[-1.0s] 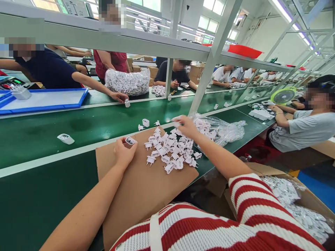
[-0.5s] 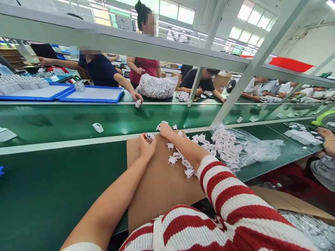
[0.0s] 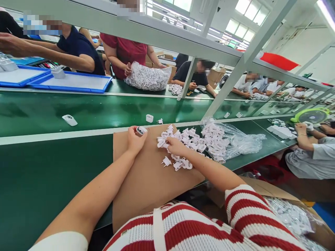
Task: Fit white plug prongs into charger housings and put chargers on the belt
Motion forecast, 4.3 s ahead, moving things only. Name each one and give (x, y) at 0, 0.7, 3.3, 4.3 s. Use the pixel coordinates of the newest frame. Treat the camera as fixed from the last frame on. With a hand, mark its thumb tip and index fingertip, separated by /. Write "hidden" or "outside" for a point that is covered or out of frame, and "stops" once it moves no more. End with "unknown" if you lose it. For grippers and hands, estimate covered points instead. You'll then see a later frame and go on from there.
white charger housing: (140, 131) (142, 152) (79, 124) outside
white charger housing: (150, 119) (150, 119) (150, 119) (114, 124)
white plug prong piece: (163, 142) (154, 144) (77, 121) outside
white plug prong piece: hidden hidden (156, 144) (149, 153)
left hand: (146, 132)/(138, 128) (147, 159)/(145, 143) (104, 123)/(100, 119) (121, 125)/(117, 120)
right hand: (163, 148)/(161, 148) (156, 145)/(154, 140) (155, 147)/(156, 142) (154, 156)/(147, 149)

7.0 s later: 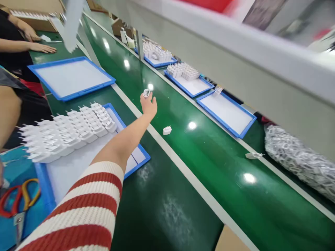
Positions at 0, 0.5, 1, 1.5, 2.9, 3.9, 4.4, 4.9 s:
white charger housing: outside outside outside outside outside (256, 201) (276, 217) (276, 217)
white charger housing: (147, 93) outside outside outside stops
white charger housing: hidden outside outside outside outside outside (267, 216) outside
white plug prong piece: hidden hidden hidden hidden outside (271, 210) (288, 223) (288, 223)
left hand: (156, 97)/(153, 92) outside/(230, 236) outside outside outside (237, 187)/(228, 177) (261, 215)/(254, 205) outside

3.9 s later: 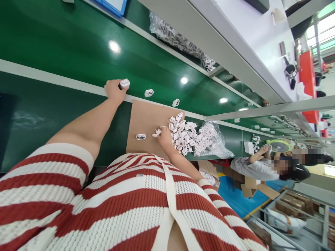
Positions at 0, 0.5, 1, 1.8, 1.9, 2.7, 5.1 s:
white charger housing: (125, 84) (112, 80) stops
white charger housing: (149, 93) (145, 91) (154, 127) (151, 126) (151, 126) (154, 127) (41, 119)
white charger housing: (176, 102) (176, 102) (176, 102) (176, 102) (176, 102) (176, 102) (157, 162)
white plug prong piece: (125, 82) (111, 77) stops
white plug prong piece: (157, 133) (164, 126) (158, 130) (153, 127) (153, 127) (157, 126) outside
left hand: (129, 87)/(123, 84) (147, 95)/(144, 93) (155, 129)/(155, 125) (155, 129)/(154, 126) (155, 129)/(155, 125) (154, 127)/(154, 124) (150, 143)/(155, 141)
right hand: (159, 135)/(160, 129) (162, 128)/(162, 125) (162, 128)/(159, 125) (161, 130)/(158, 130) (161, 130)/(157, 130) (157, 127)/(156, 123) (154, 158)/(157, 158)

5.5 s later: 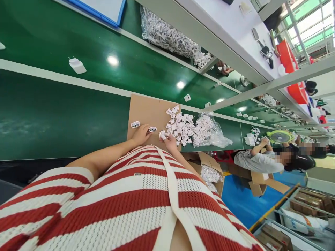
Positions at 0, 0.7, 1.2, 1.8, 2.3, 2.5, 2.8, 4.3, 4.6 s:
white charger housing: (152, 129) (150, 129) (150, 129) (151, 130) (139, 95) (124, 81) hidden (74, 66) (74, 66)
white charger housing: (187, 98) (187, 98) (187, 98) (187, 98) (187, 98) (187, 98) (187, 98) (187, 98) (177, 108)
white plug prong piece: (163, 135) (154, 129) (154, 130) (153, 130) (139, 94) (125, 81) hidden (72, 63) (72, 63)
white plug prong piece: hidden hidden hidden hidden hidden hidden (162, 117) (178, 162) (186, 146)
left hand: (153, 133)/(153, 128) (153, 133)/(154, 130) (153, 133)/(154, 130) (152, 132)/(152, 131) (140, 100)/(138, 97) (125, 84)/(124, 82) unknown
right hand: (160, 136)/(159, 136) (158, 131)/(155, 131) (156, 131)/(155, 132) (154, 131)/(153, 128) (164, 114)/(165, 111) (159, 119)/(156, 116) (159, 122)/(160, 118) (175, 160)/(176, 161) (182, 145)/(182, 142)

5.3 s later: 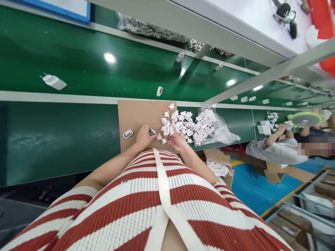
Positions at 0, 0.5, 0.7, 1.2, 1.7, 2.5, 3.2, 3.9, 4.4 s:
white charger housing: (152, 132) (149, 132) (148, 132) (147, 133) (146, 132) (103, 82) (49, 75) stops
white charger housing: (160, 91) (160, 91) (160, 91) (160, 91) (160, 91) (160, 91) (148, 113) (153, 129) (155, 129)
white plug prong piece: (169, 137) (153, 134) (151, 134) (148, 133) (146, 132) (100, 79) (41, 72) stops
white plug prong piece: hidden hidden hidden hidden hidden (165, 122) (163, 126) (158, 129) (158, 128)
left hand: (158, 135)/(152, 131) (154, 133)/(154, 129) (154, 133)/(154, 128) (154, 133)/(155, 130) (153, 133)/(154, 130) (116, 83)/(100, 80) (148, 117)/(146, 114) (154, 131)/(155, 127) (154, 131)/(156, 128)
right hand: (166, 129)/(168, 132) (159, 132)/(160, 129) (161, 132)/(160, 132) (160, 132)/(157, 134) (156, 132)/(154, 133) (165, 122)/(167, 122) (161, 128)/(162, 128) (160, 130)/(158, 129) (160, 131)/(158, 131)

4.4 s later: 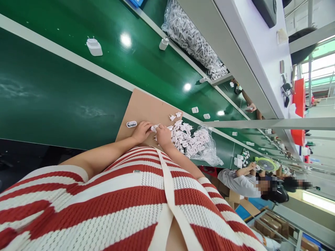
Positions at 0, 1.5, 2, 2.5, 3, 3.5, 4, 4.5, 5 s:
white charger housing: (153, 128) (134, 84) (108, 63) stops
white charger housing: (195, 109) (195, 109) (192, 102) (180, 127) (165, 130) (160, 131) (158, 131) (159, 131) (163, 93)
white plug prong piece: (155, 128) (133, 81) (107, 59) stops
white plug prong piece: hidden (171, 131) (188, 133) (176, 132) (156, 127) (157, 125) (157, 127) (159, 128) (154, 91)
left hand: (151, 130)/(154, 127) (148, 90)/(144, 75) (170, 98)/(170, 96) (153, 125)/(152, 120) (151, 129)/(152, 125) (154, 128)/(156, 126) (154, 130)/(156, 129) (156, 130)/(157, 127) (152, 95)/(152, 92)
right hand: (157, 132)/(155, 132) (169, 134)/(169, 129) (188, 131)/(187, 132) (174, 133)/(174, 129) (161, 130)/(157, 130) (160, 129)/(156, 128) (160, 130)/(157, 128) (160, 129)/(158, 125) (174, 117)/(175, 114)

